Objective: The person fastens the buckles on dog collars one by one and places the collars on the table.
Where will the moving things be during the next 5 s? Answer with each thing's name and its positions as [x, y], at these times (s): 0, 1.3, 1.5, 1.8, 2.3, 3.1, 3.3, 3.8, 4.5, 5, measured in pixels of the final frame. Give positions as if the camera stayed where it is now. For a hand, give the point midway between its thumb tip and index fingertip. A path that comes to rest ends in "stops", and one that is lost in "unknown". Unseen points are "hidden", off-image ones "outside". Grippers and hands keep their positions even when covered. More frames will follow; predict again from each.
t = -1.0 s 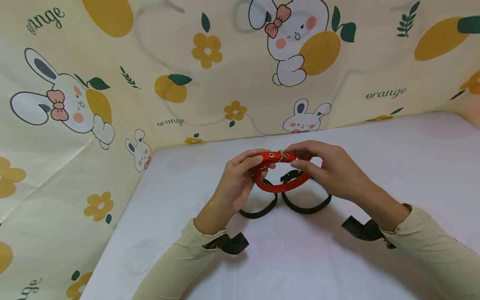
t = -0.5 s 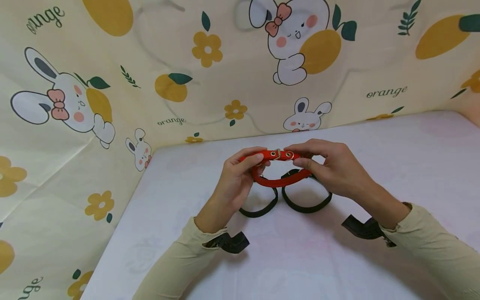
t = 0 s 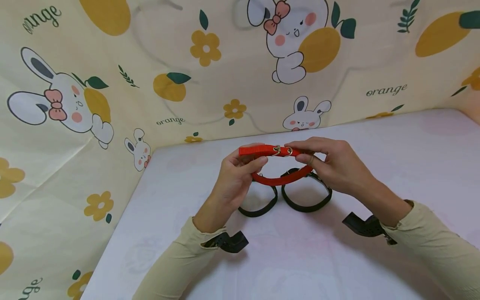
red dog collar: [281, 165] [283, 173] [284, 173] [283, 172] [283, 176] [279, 179] [279, 178] [279, 176] [281, 173] [282, 170]
left hand: [267, 152] [284, 165] [285, 165] [283, 164] [284, 164] [282, 164] [282, 163] [281, 162] [276, 158] [273, 156]
right hand: [295, 153] [287, 160] [288, 159] [289, 158] [291, 159] [292, 165] [291, 165] [288, 165] [291, 165] [291, 161]

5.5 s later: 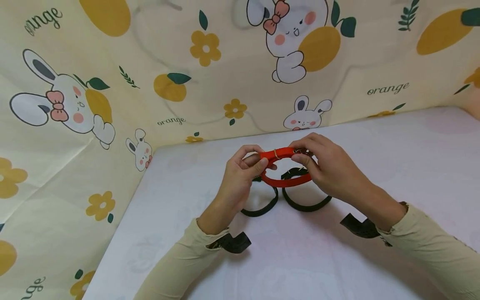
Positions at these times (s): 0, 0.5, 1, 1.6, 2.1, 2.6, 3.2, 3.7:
red dog collar: [286, 167] [289, 163] [285, 159] [274, 151] [277, 146] [273, 150] [274, 156] [274, 156]
left hand: [271, 156] [266, 149] [261, 146] [248, 139] [258, 146] [258, 151] [260, 158] [262, 158]
right hand: [294, 155] [302, 146] [305, 144] [301, 152] [301, 145] [297, 150] [295, 156] [294, 155]

